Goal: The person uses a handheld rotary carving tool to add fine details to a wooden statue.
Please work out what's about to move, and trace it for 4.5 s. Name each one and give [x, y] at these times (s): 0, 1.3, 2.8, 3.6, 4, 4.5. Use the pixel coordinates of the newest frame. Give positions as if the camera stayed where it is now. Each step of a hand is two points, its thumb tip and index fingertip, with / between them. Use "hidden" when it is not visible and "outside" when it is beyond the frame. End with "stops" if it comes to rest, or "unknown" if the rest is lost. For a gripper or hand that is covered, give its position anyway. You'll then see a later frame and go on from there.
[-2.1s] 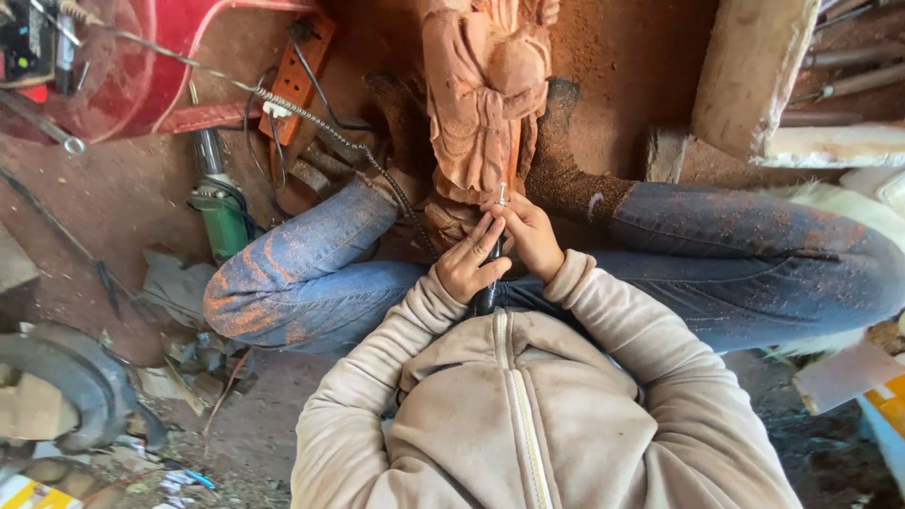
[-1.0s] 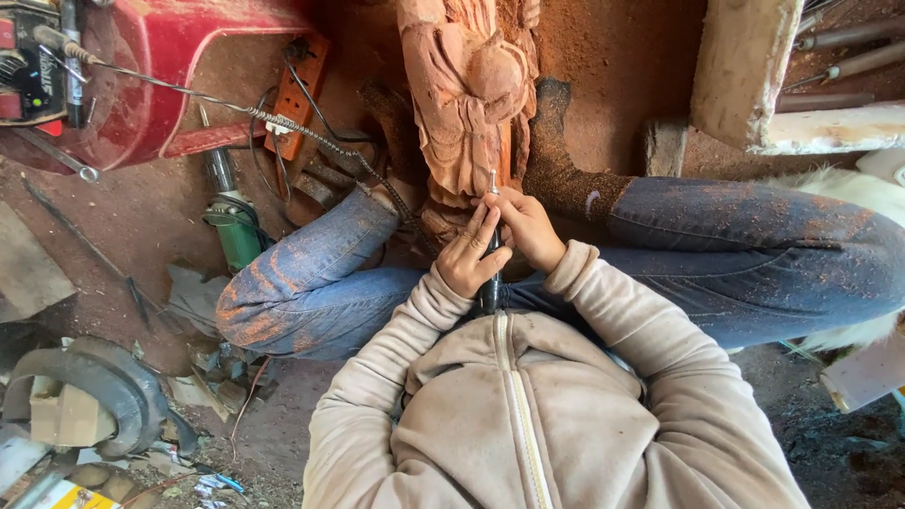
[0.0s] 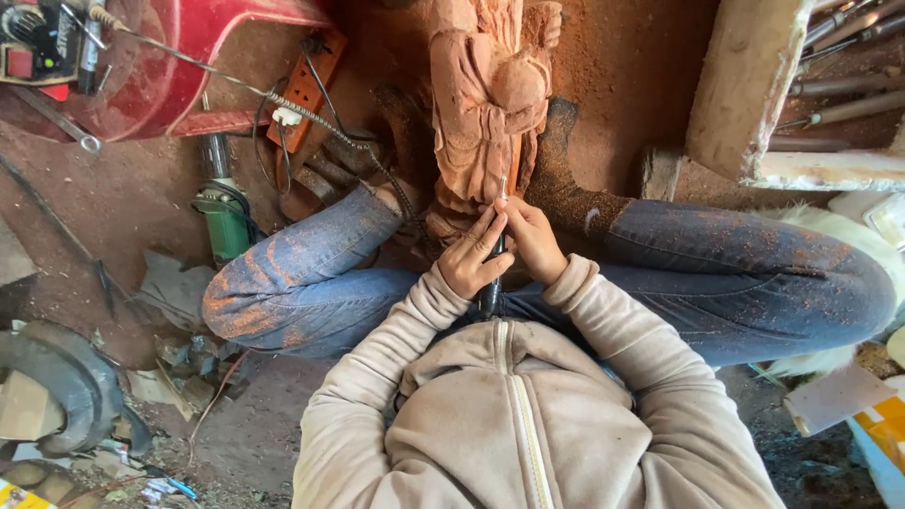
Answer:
left hand: [515, 250]/[513, 249] [518, 255]/[518, 248] [512, 253]/[512, 251] [509, 262]/[507, 258] [506, 265]/[507, 261] [503, 268]/[502, 263]
right hand: [499, 198]/[489, 217] [497, 195]/[490, 218] [496, 208]/[487, 217] [495, 215]/[488, 229] [492, 217]/[486, 228] [483, 219]/[480, 231]

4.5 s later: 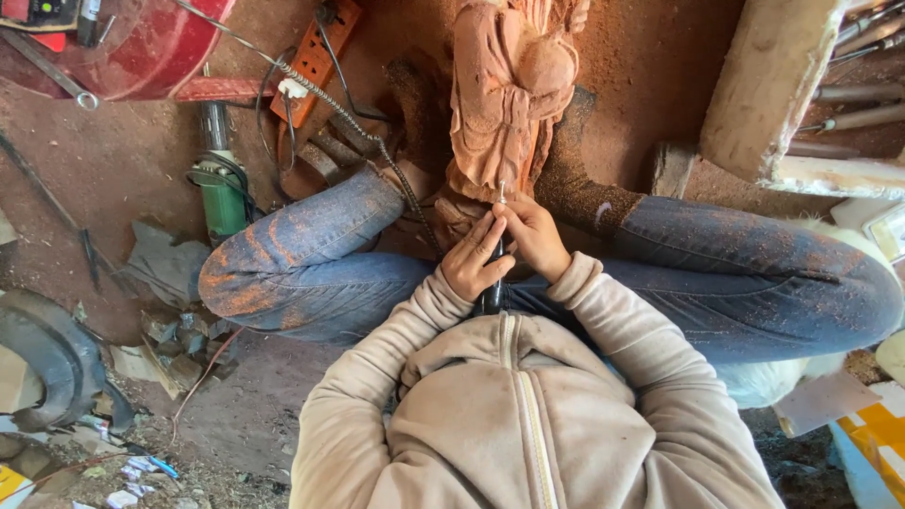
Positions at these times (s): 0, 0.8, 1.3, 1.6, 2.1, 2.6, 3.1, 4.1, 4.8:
right hand: [494, 206]/[488, 219] [497, 206]/[495, 220] [497, 206]/[498, 222] [497, 205]/[497, 220] [500, 207]/[500, 220] [501, 207]/[500, 221] [497, 209]/[499, 226] [512, 214]/[507, 231] [511, 197]/[505, 212]

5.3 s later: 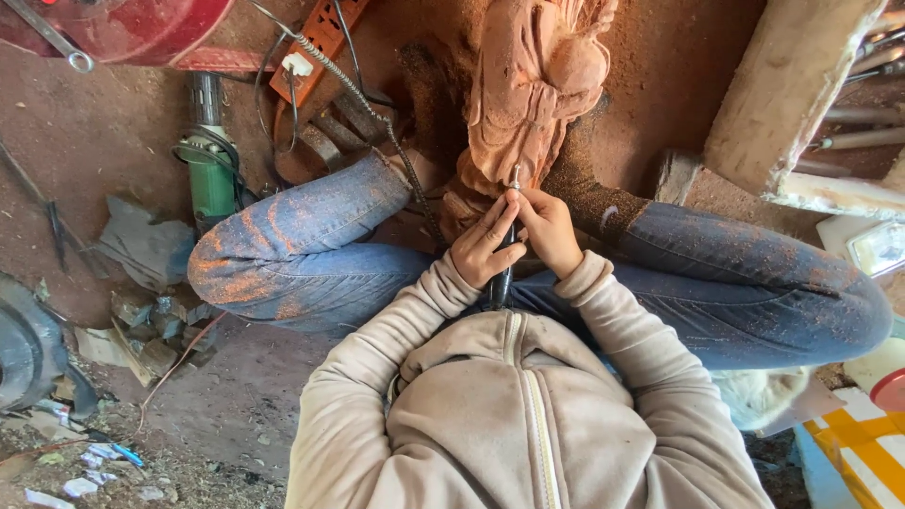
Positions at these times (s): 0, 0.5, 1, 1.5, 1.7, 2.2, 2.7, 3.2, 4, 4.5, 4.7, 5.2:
black rotary carving tool: [506, 239] [511, 235] [524, 233] stops
left hand: [525, 241]/[526, 238] [531, 227]/[527, 235] [539, 221]/[539, 228] [544, 226]/[543, 233] [546, 239]/[543, 238] [546, 238]/[540, 239] [541, 239]/[534, 240] [533, 232]/[531, 231] [539, 226]/[536, 232] [540, 234]/[538, 235] stops
right hand: [511, 194]/[504, 210] [515, 189]/[508, 208] [527, 181]/[519, 205] [530, 184]/[523, 211] [530, 187]/[522, 211] [526, 186]/[516, 205] stops

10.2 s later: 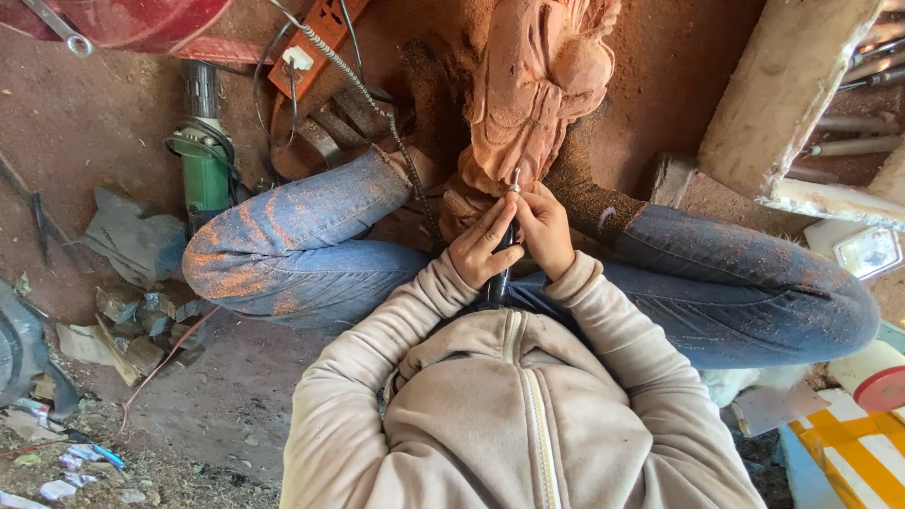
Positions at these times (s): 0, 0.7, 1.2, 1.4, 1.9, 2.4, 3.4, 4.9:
black rotary carving tool: [506, 239] [507, 248] [508, 250] [508, 251] [506, 249] [505, 249] [535, 246] [535, 245]
left hand: [524, 241]/[524, 238] [526, 242]/[523, 249] [527, 243]/[522, 252] [527, 243]/[524, 253] [526, 245]/[521, 249] [524, 245]/[520, 250] [562, 263]/[547, 224] [553, 259]/[538, 226]
right hand: [511, 196]/[507, 212] [506, 206]/[507, 220] [507, 209]/[507, 222] [508, 209]/[507, 221] [505, 208]/[508, 224] [506, 207]/[505, 222] [520, 209]/[533, 226] [521, 206]/[534, 224]

